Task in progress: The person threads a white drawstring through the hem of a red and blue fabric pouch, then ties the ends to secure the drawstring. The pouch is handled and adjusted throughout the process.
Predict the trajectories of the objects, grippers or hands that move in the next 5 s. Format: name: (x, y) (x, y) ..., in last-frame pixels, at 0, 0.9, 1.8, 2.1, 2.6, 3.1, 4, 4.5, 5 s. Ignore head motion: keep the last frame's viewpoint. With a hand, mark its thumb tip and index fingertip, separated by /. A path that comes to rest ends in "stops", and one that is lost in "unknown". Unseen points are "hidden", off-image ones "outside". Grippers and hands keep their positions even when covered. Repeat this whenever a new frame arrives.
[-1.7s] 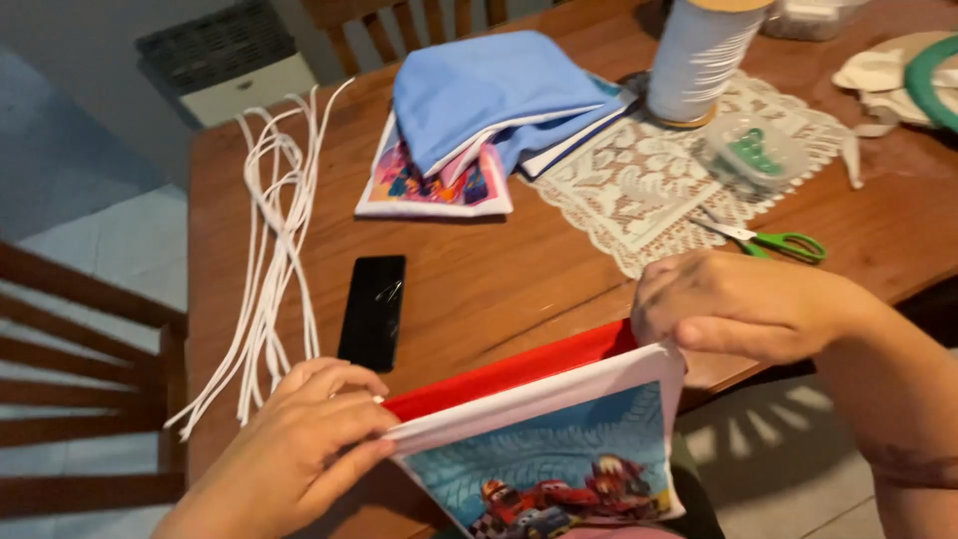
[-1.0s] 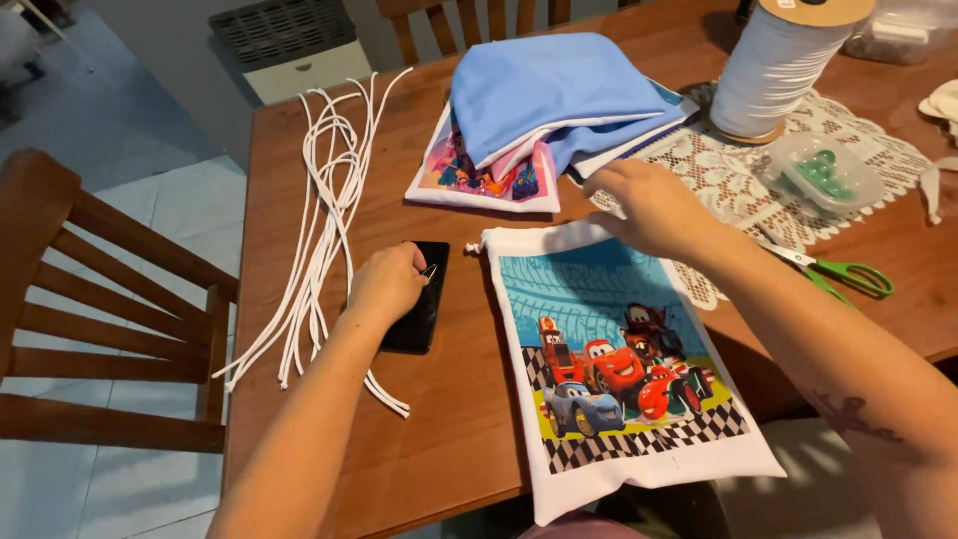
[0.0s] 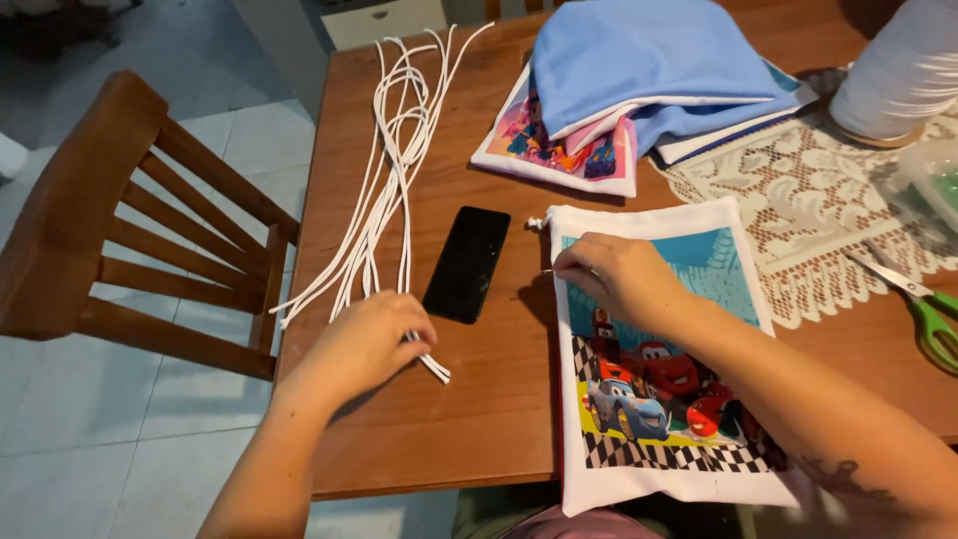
white drawstring cord: hidden (414, 191) (463, 189) stops
small metal safety pin: (549, 271) (564, 252) (559, 271) stops
left hand: (422, 350)/(427, 343) (445, 258)/(450, 245) (544, 277)/(542, 263) (543, 279)/(537, 264) (544, 278)/(543, 269) (542, 279)/(543, 273) (544, 281)/(543, 274) stops
right hand: (561, 271)/(563, 268) (565, 257)/(572, 254) (562, 287)/(562, 282) (561, 290)/(561, 288) (558, 291)/(560, 288) (560, 291)/(559, 287) (560, 295)/(561, 292) (561, 291)/(561, 285) (558, 289)/(559, 283)

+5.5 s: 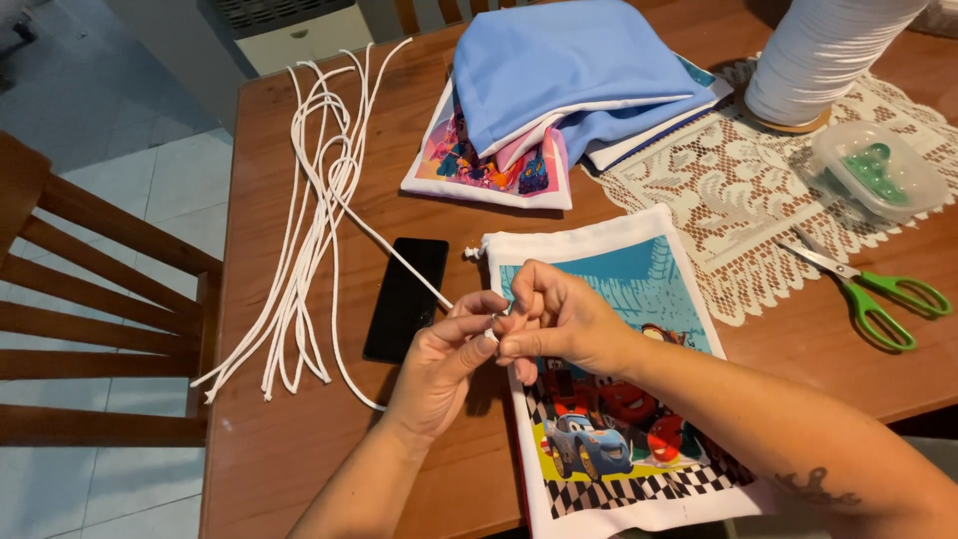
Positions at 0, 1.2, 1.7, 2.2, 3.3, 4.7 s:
cartoon car print fabric pouch: (614, 377) (614, 377) (614, 377) (621, 388) (603, 433) (554, 414)
white drawstring cord: (382, 243) (481, 286) (691, 323) (952, 369) (724, 383) hidden
small metal safety pin: (503, 313) hidden hidden hidden (633, 289) (521, 277)
left hand: (493, 336)/(504, 323) (455, 299)/(470, 273) (423, 244)/(431, 232) (662, 222)/(640, 204) (495, 335)/(499, 323) (489, 285)/(491, 276)
right hand: (501, 353)/(522, 313) (720, 145)/(703, 146) unknown

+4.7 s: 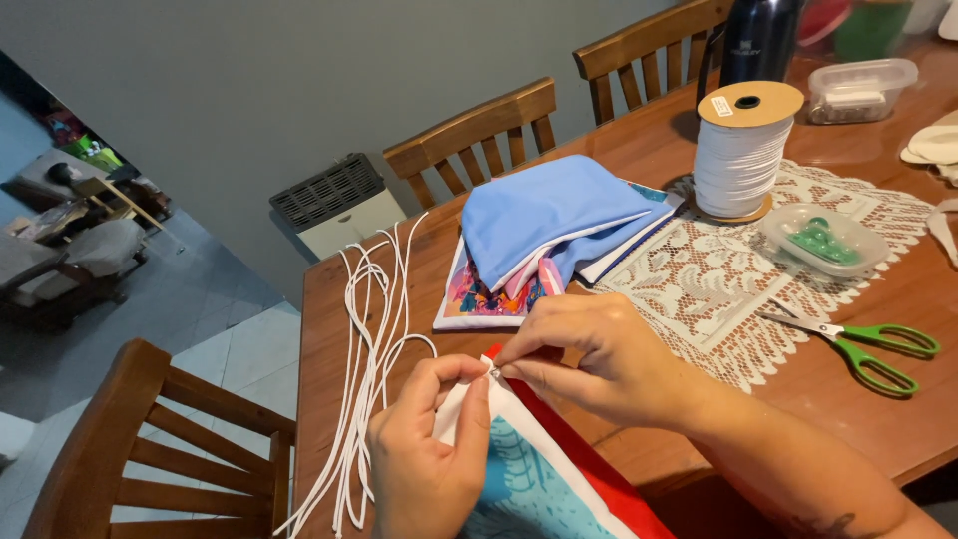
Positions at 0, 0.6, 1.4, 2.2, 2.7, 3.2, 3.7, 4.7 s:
cartoon car print fabric pouch: (546, 472) (541, 473) (546, 486) (525, 481) (543, 494) (529, 492) (544, 490) (550, 509)
white drawstring cord: hidden (509, 398) (581, 451) (544, 431) (567, 453) (554, 449) (575, 429) (581, 452)
left hand: (480, 381)/(481, 375) (487, 388)/(484, 393) (489, 415)/(493, 418) (477, 382)/(472, 389) (521, 430)/(506, 403) (495, 408)/(488, 418) (507, 414)/(494, 416) (514, 427)/(510, 422)
right hand: (510, 365)/(500, 369) (499, 387)/(506, 383) (534, 407)/(527, 394) (520, 387)/(503, 372) (529, 416)/(524, 415) (520, 400)/(520, 393) (521, 412)/(501, 396) (542, 442)/(519, 416)

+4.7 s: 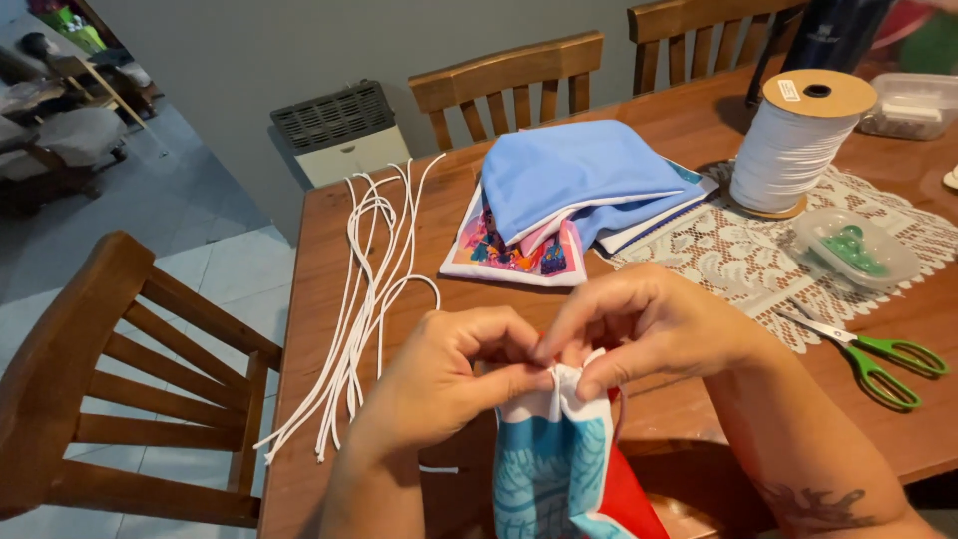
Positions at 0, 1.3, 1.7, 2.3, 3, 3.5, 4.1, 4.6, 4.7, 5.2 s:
cartoon car print fabric pouch: (569, 464) (541, 439) (556, 417) (583, 450) (596, 448) (590, 459) (592, 445) (613, 429) (611, 444) (598, 476)
white drawstring cord: (621, 412) (557, 371) (643, 376) (627, 414) hidden hidden hidden hidden hidden hidden
left hand: (550, 377)/(545, 372) (481, 324)/(479, 339) (443, 329)/(446, 346) (549, 363)/(541, 358) (521, 341)/(533, 347) (539, 361)/(494, 342) (514, 334)/(502, 350) (490, 314)/(494, 318) (515, 324)/(514, 329) (550, 387)/(503, 347)
right hand: (583, 396)/(560, 366) (567, 337)/(530, 307) (645, 336)/(647, 338) (578, 375)/(561, 358) (568, 331)/(573, 340) (552, 356)/(529, 338) (558, 320)/(534, 306) (572, 272)/(550, 235) (549, 315)/(524, 300) (539, 383)/(522, 366)

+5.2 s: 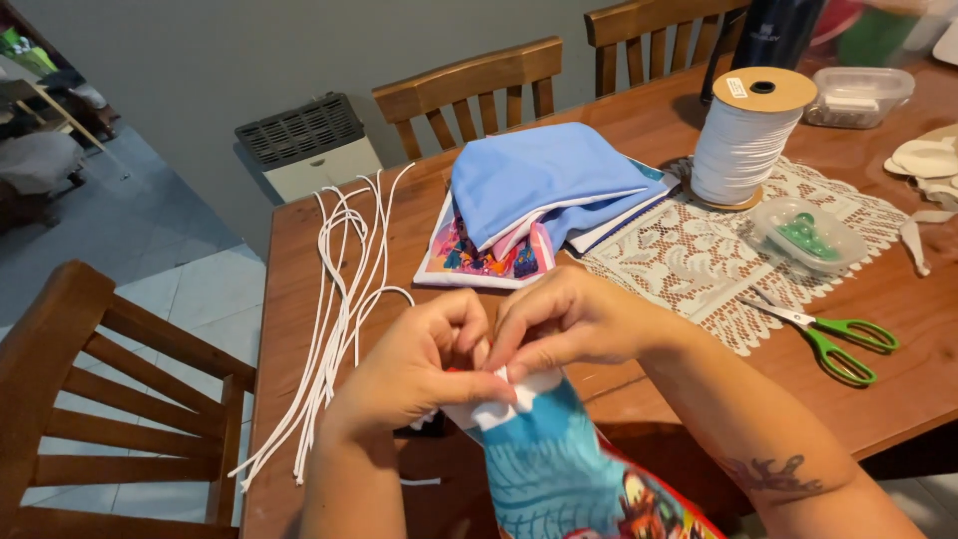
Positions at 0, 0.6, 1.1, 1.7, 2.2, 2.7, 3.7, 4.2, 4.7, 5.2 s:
cartoon car print fabric pouch: (569, 472) (564, 457) (561, 448) (566, 448) (553, 414) (522, 354) (535, 410) (529, 391) (539, 402) (562, 403)
white drawstring cord: hidden (584, 392) (614, 431) (606, 407) (633, 398) (658, 390) (530, 320) (554, 309) (656, 448) (640, 341)
left hand: (519, 388)/(470, 352) (501, 349)/(498, 331) (497, 354)/(502, 362) (503, 347)/(505, 355) (385, 361)/(382, 387) (460, 349)/(466, 362) (526, 444)/(497, 417) (501, 413)/(506, 409) (490, 413)/(489, 413) (507, 410)/(507, 404)
right hand: (507, 385)/(490, 369) (506, 343)/(491, 328) (541, 362)/(518, 355) (541, 346)/(516, 342) (638, 262)/(633, 228) (517, 261)/(485, 255) (511, 434)/(500, 427) (507, 395)/(505, 395) (539, 371)/(527, 356) (525, 400)/(509, 395)

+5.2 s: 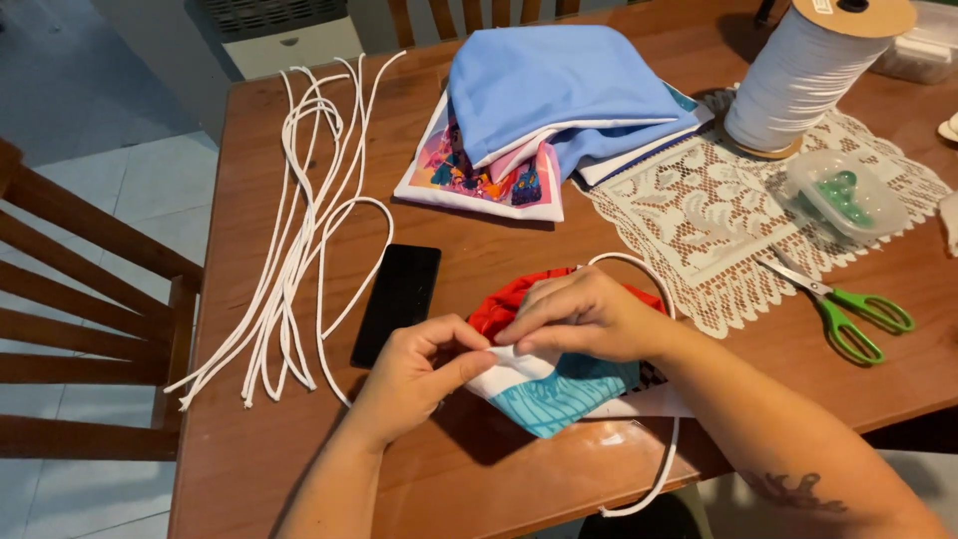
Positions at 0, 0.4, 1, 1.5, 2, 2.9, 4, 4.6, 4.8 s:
white drawstring cord: (668, 299) (664, 296) (668, 300) (663, 298) (665, 298) (642, 285) stops
left hand: (495, 358)/(495, 352) (503, 393)/(487, 356) (481, 349)/(484, 342) (505, 392)/(475, 360) (487, 368)/(487, 366) (490, 356)/(479, 363) (483, 343)/(486, 342) (486, 344)/(488, 346) (496, 364)/(481, 351)
right hand: (520, 352)/(502, 344) (507, 381)/(488, 369) (503, 338)/(504, 336) (509, 386)/(496, 382) (504, 348)/(503, 347) (521, 356)/(500, 343) (506, 322)/(509, 321) (502, 333)/(502, 327) (503, 360)/(492, 347)

